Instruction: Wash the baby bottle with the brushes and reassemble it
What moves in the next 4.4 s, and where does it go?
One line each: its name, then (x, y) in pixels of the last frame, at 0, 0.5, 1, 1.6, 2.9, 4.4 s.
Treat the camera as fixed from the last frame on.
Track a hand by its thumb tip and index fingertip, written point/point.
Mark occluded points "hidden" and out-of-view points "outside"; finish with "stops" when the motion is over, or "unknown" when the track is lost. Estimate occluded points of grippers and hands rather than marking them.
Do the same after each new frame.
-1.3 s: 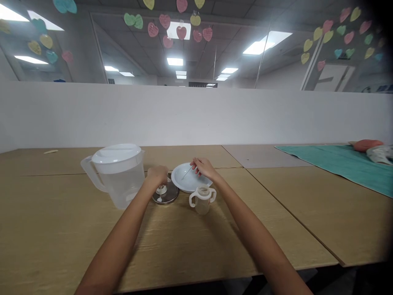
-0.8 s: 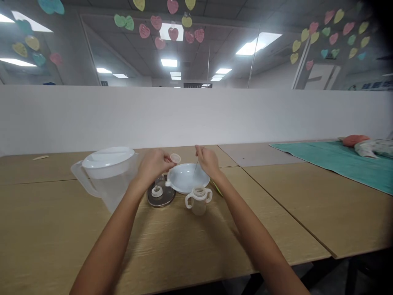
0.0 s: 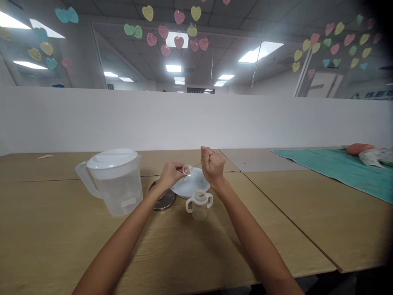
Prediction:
right hand: (202, 149)/(202, 162) (197, 154)/(198, 165) (199, 153)/(201, 165) (196, 155)/(197, 166) (195, 155)/(198, 167) (206, 150)/(205, 162)

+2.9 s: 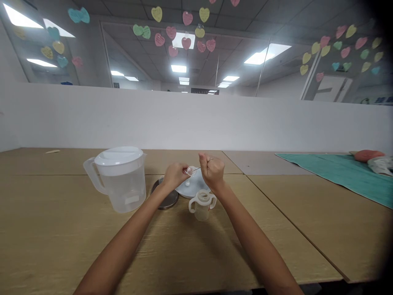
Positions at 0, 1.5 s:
right hand: (201, 155)/(202, 167) (211, 150)/(209, 162)

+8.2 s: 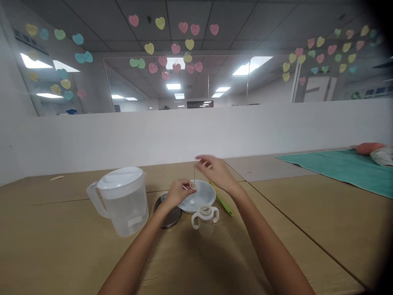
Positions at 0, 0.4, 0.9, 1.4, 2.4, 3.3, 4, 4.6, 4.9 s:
thin wire straw brush: (195, 173) (191, 180) (191, 180) (194, 174) (209, 169) hidden (200, 192) stops
weighted bottle straw with clear disc: (192, 187) (191, 187) (192, 185) (193, 181) (197, 204) (200, 188) (206, 213) stops
white bottle collar with nipple: hidden hidden hidden hidden hidden hidden (164, 212) (171, 189) (193, 177)
left hand: (196, 190)/(193, 189) (194, 189)/(192, 190) (196, 185)/(195, 184) (196, 182)/(196, 184) (196, 203)/(196, 205) (201, 182)/(205, 179) (174, 194)/(174, 190) (168, 187)/(169, 187) (192, 179)/(193, 176)
right hand: (197, 165)/(195, 163) (188, 172)/(187, 175) (189, 175)/(189, 177) (193, 162)/(195, 165) (213, 156)/(212, 160) (193, 175)/(192, 173) (204, 206)/(209, 198) (188, 199)/(188, 177) (187, 181)/(184, 159)

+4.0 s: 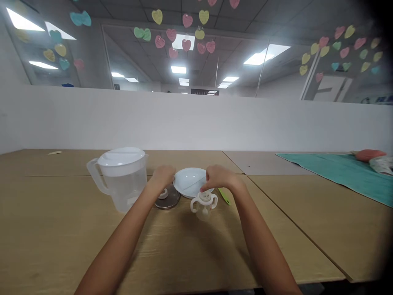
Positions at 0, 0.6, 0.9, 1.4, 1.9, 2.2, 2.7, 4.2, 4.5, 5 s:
clear baby bottle with white handles: (204, 206) (204, 206) (204, 206) (204, 206) (204, 205) (200, 206) stops
white bottle collar with nipple: (163, 194) (171, 173) (196, 163) (196, 163) (210, 178) (204, 188) (199, 194) stops
left hand: (173, 179)/(174, 175) (169, 171)/(169, 171) (195, 164)/(196, 162) (196, 161)/(199, 161) (203, 206)/(195, 177) (204, 212)/(200, 188) (199, 213)/(194, 186) (200, 212)/(196, 191) (196, 211)/(196, 192) (199, 212)/(197, 188)
right hand: (203, 192)/(208, 185) (189, 184)/(190, 163) (189, 167)/(188, 145) (190, 163)/(187, 149) (201, 178)/(206, 174) (195, 191)/(200, 185) (201, 193)/(196, 190) (209, 189)/(204, 188) (196, 208)/(191, 207) (209, 187)/(205, 183)

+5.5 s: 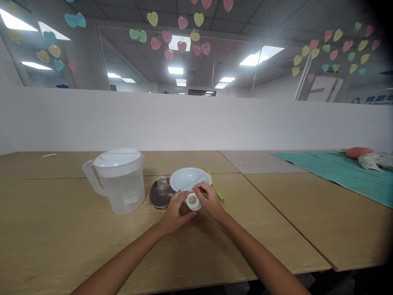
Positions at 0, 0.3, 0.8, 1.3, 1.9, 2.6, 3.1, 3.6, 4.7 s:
white bottle collar with nipple: (193, 201) (192, 196) (194, 192) stops
clear dome bottle cap: (163, 184) (163, 184) (163, 184) (163, 184) (163, 184) (162, 185) (162, 182) (192, 188) (195, 189)
left hand: (195, 212)/(194, 194) (195, 208)/(192, 195) (195, 205)/(192, 191) (195, 208)/(194, 197) (196, 210)/(194, 193) (174, 189)/(176, 180) (164, 187)/(170, 175) (191, 197)/(197, 188) (194, 198)/(191, 182)
right hand: (196, 188)/(193, 191) (195, 192)/(189, 190) (193, 198)/(191, 184) (189, 197)/(196, 190) (191, 197)/(190, 188) (193, 197)/(194, 189) (192, 196)/(192, 185) (196, 198)/(199, 179) (198, 197)/(200, 180)

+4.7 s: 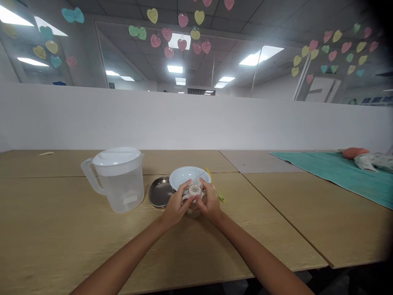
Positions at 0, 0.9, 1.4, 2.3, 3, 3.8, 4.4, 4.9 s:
clear dome bottle cap: (195, 188) (195, 186) (194, 189) (198, 186) (201, 183) (201, 182) (202, 181) (196, 185)
left hand: (193, 197)/(191, 181) (191, 197)/(189, 182) (188, 199)/(180, 178) (198, 206)/(193, 186) (198, 205)/(192, 186) (198, 204)/(193, 186) (198, 208)/(189, 181) (199, 207)/(190, 180)
right hand: (197, 196)/(200, 179) (196, 196)/(200, 178) (200, 195)/(202, 176) (197, 193)/(201, 176) (206, 185)/(199, 173) (192, 195)/(193, 182) (207, 177)/(205, 172) (197, 187)/(198, 172)

